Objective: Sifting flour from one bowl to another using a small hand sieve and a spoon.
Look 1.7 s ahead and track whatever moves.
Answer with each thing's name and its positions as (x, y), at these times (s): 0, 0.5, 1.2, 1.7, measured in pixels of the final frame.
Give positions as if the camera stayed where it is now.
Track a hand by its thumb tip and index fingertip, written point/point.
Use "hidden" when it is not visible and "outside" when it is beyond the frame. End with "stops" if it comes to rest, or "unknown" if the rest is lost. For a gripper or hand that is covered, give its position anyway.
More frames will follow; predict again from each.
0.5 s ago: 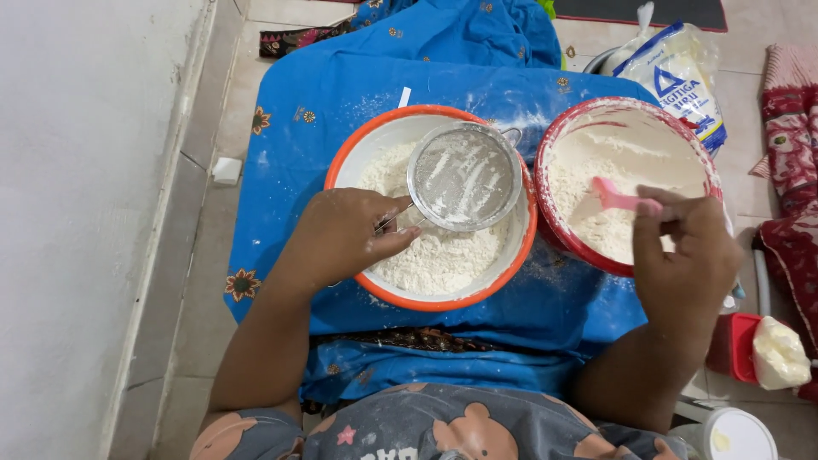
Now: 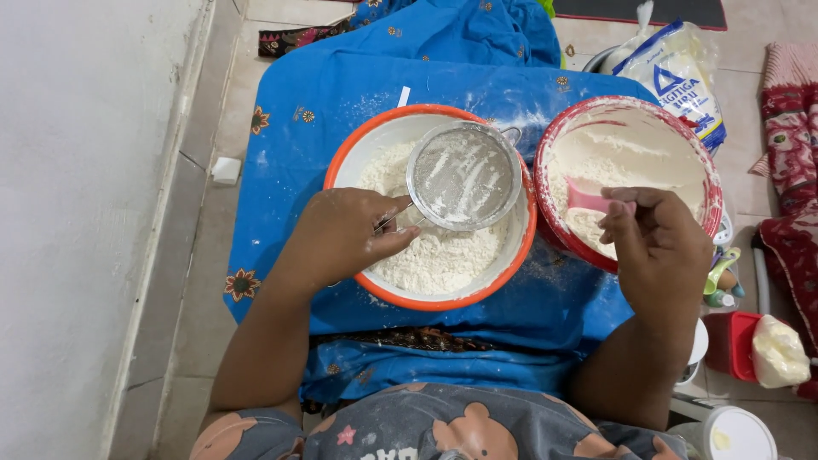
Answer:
pink plastic spoon: (593, 201) (614, 193) (630, 182) (481, 197)
right hand: (615, 204)/(619, 197) (660, 192)/(662, 193) (691, 195)/(693, 188) (519, 207)/(513, 193)

